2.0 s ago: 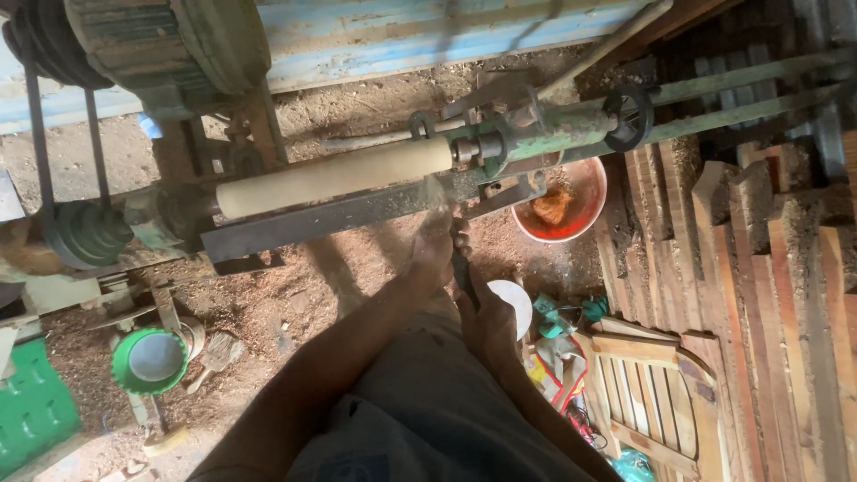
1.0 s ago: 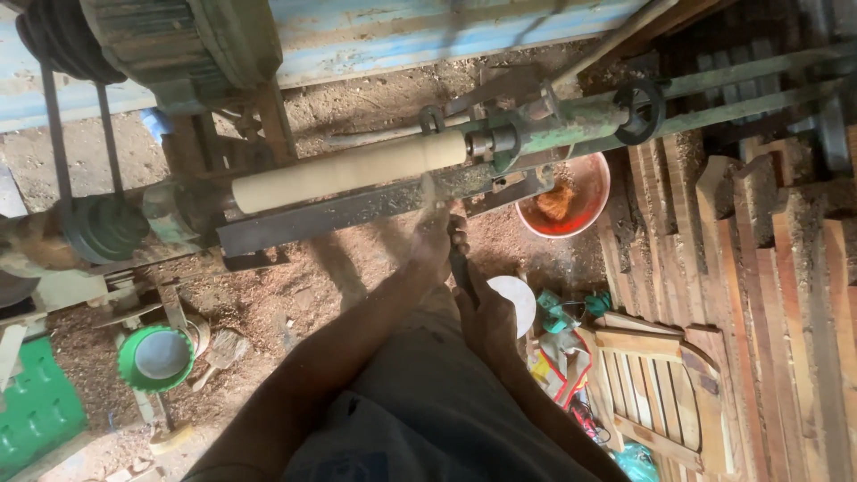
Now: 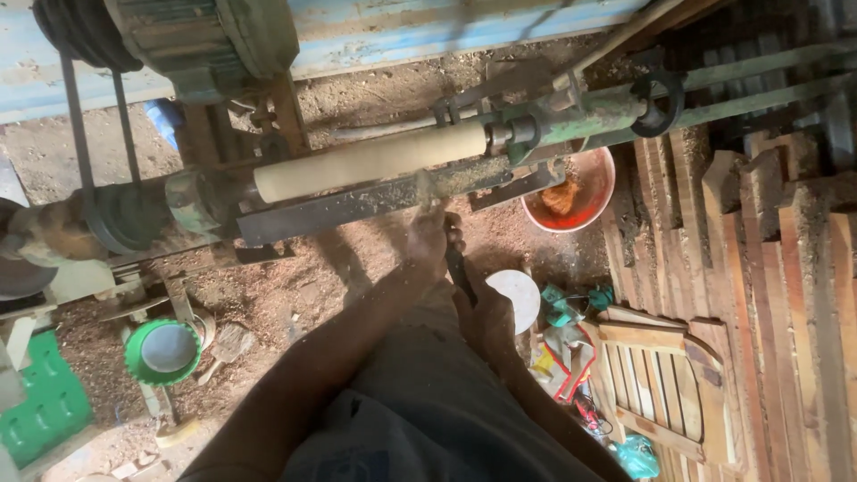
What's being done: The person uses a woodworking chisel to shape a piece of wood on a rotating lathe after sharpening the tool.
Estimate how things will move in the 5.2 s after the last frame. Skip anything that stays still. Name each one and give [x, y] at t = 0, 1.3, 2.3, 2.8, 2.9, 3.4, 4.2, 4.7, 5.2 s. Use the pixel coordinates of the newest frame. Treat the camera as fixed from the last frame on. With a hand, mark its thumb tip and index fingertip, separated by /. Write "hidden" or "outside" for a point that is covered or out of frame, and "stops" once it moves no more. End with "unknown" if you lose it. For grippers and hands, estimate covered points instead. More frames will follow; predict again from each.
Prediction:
woodturning chisel with dark handle: [450, 246] [449, 247] [449, 247] [452, 249] [449, 249] [456, 249] [456, 248] [460, 253] [483, 249]
left hand: [444, 205]/[454, 203] [438, 205]/[450, 205] [446, 204]/[452, 209] [448, 202]/[455, 212] [447, 204]/[454, 208] [448, 208]/[456, 207] [449, 200]/[453, 214] [445, 206]/[461, 232] [472, 207]/[483, 212]
right hand: [456, 292]/[468, 257] [453, 292]/[467, 257] [455, 292]/[468, 259] [456, 291]/[468, 257] [454, 291]/[466, 256] [460, 289]/[474, 259] [463, 289]/[472, 256] [470, 294]/[477, 263] [481, 290]/[500, 260]

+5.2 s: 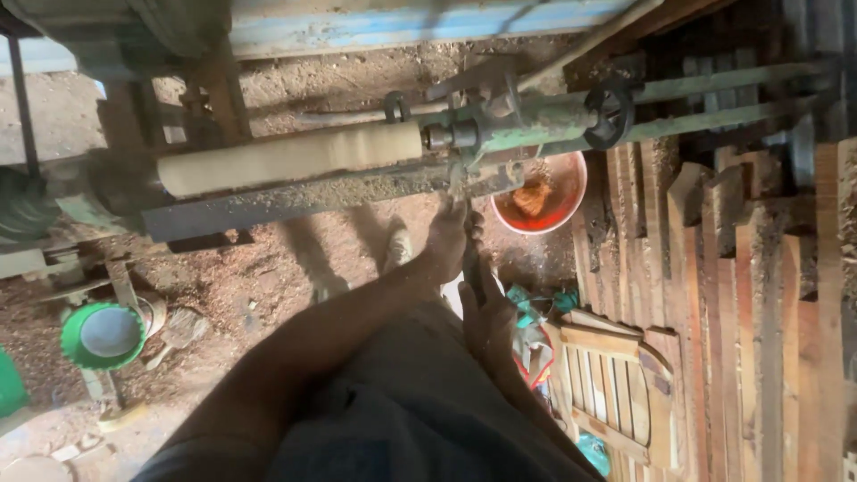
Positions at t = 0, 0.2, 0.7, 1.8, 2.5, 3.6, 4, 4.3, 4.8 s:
woodturning chisel with dark handle: [469, 244] [454, 245] [454, 243] [449, 241] [449, 240] [455, 238] [458, 244] stops
left hand: [460, 199]/[470, 205] [443, 196]/[456, 200] [443, 194]/[460, 198] [450, 198]/[456, 198] [451, 197]/[459, 195] [452, 191]/[453, 201] [453, 199]/[455, 213] stops
right hand: [463, 286]/[484, 257] [457, 285]/[473, 253] [457, 286]/[468, 254] [452, 287]/[465, 254] [452, 286]/[466, 249] [460, 284]/[469, 252] [464, 287]/[471, 258] stops

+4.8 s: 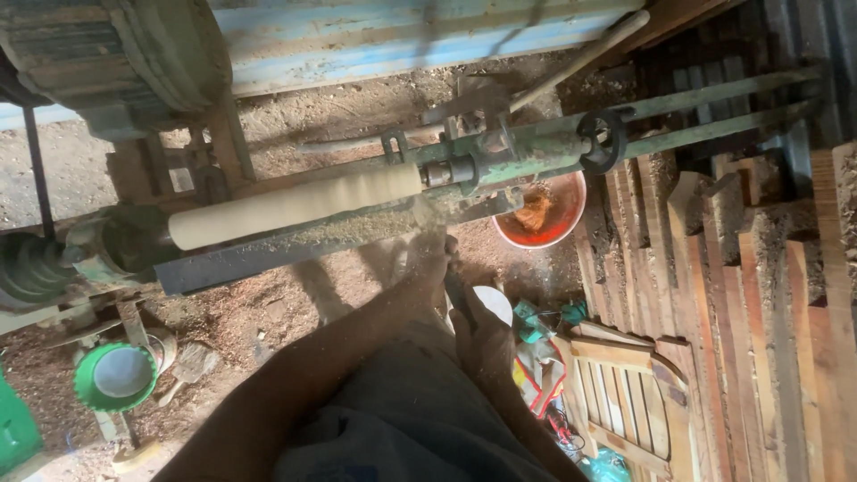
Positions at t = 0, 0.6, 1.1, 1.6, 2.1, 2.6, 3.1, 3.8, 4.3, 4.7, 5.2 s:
woodturning chisel with dark handle: [449, 270] [442, 282] [479, 266] [454, 264] [450, 264] [447, 266] stops
left hand: [443, 228]/[449, 243] [419, 309]/[427, 289] [417, 254]/[432, 258] [440, 213]/[457, 222] [437, 215]/[454, 223] [435, 216]/[451, 227] [428, 217]/[443, 228] [438, 221]/[450, 229] stops
right hand: [454, 313]/[462, 284] [446, 325]/[448, 291] [483, 312]/[499, 289] [460, 306]/[470, 273] [455, 311]/[468, 277] [452, 313]/[466, 280] stops

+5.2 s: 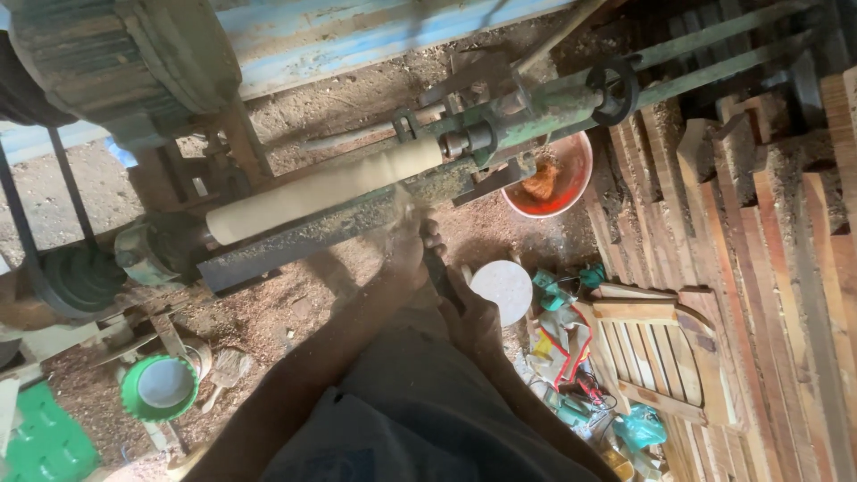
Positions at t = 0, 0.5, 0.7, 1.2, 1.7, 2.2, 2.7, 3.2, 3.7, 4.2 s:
woodturning chisel with dark handle: [431, 257] [426, 259] [427, 259] [427, 261] [439, 251] [474, 234] [495, 228] [499, 224] [501, 226] [510, 226]
left hand: [416, 209]/[428, 216] [412, 212]/[429, 217] [409, 209]/[428, 218] [415, 215]/[426, 219] [423, 205]/[438, 209] [450, 194]/[471, 200] [471, 189]/[494, 197] [477, 188]/[500, 201] [480, 187]/[495, 202] [489, 185]/[507, 198]
right hand: [440, 300]/[452, 267] [437, 301]/[449, 266] [436, 302]/[448, 267] [437, 301]/[449, 269] [453, 294]/[462, 262] [494, 271]/[496, 243] [518, 263]/[524, 235] [525, 260]/[529, 233] stops

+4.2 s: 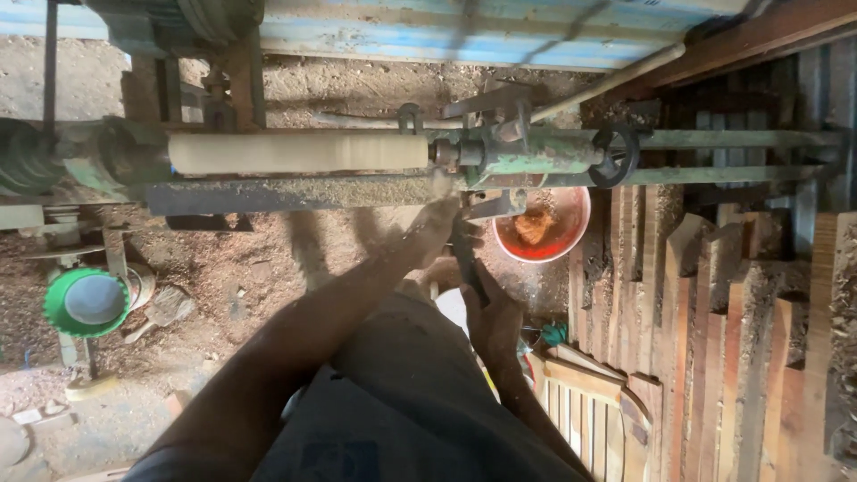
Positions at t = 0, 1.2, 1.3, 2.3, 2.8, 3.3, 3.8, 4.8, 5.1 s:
woodturning chisel with dark handle: [462, 245] [247, 250] [249, 247] [262, 250] [285, 246] [270, 250] [262, 248] [258, 251] [251, 251]
left hand: [455, 195]/[471, 215] [240, 192]/[260, 206] [252, 192]/[270, 206] [272, 196]/[291, 208] [299, 193]/[320, 208] [279, 198]/[289, 218] [267, 195]/[283, 218] [268, 201]/[284, 214] [232, 226]/[266, 215]
right hand: [464, 287]/[481, 262] [234, 305]/[257, 256] [235, 302]/[262, 259] [241, 302]/[277, 266] [251, 295]/[290, 265] [245, 291]/[284, 262] [243, 298]/[279, 263] stops

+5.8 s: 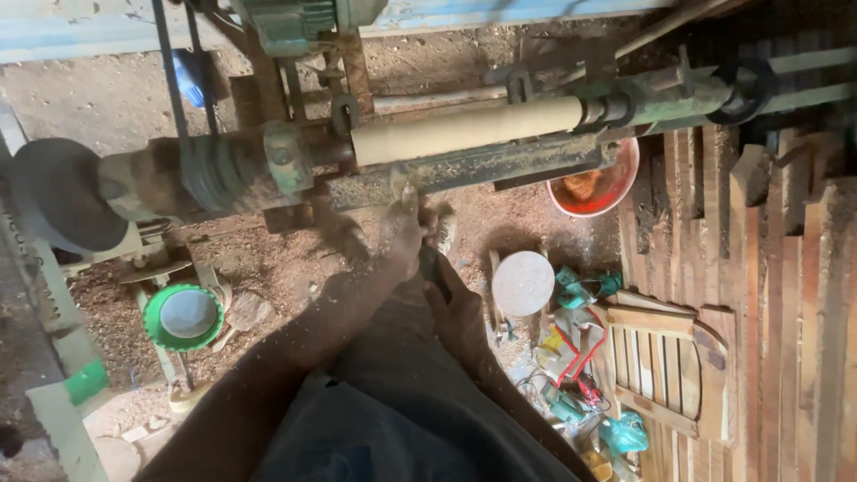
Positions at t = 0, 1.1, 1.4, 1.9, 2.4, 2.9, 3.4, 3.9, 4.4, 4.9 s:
woodturning chisel with dark handle: [423, 242] [434, 242] [437, 241] [437, 241] [440, 240] [443, 241] [445, 240] [447, 242] [452, 241] [458, 243]
left hand: [416, 194]/[431, 212] [429, 190]/[441, 204] [429, 198]/[443, 203] [410, 207]/[433, 202] [401, 213]/[437, 201] [438, 200]/[447, 208] [437, 198]/[446, 200] [432, 209]/[444, 201] [444, 193]/[455, 204] [449, 195]/[460, 204]
right hand: [429, 286]/[444, 255] [436, 281]/[449, 248] [438, 279]/[450, 248] [439, 281]/[452, 248] [443, 281]/[456, 251] [443, 282]/[456, 249] [445, 281]/[457, 248] [448, 282]/[461, 248] [455, 281]/[467, 250] [461, 284]/[472, 253]

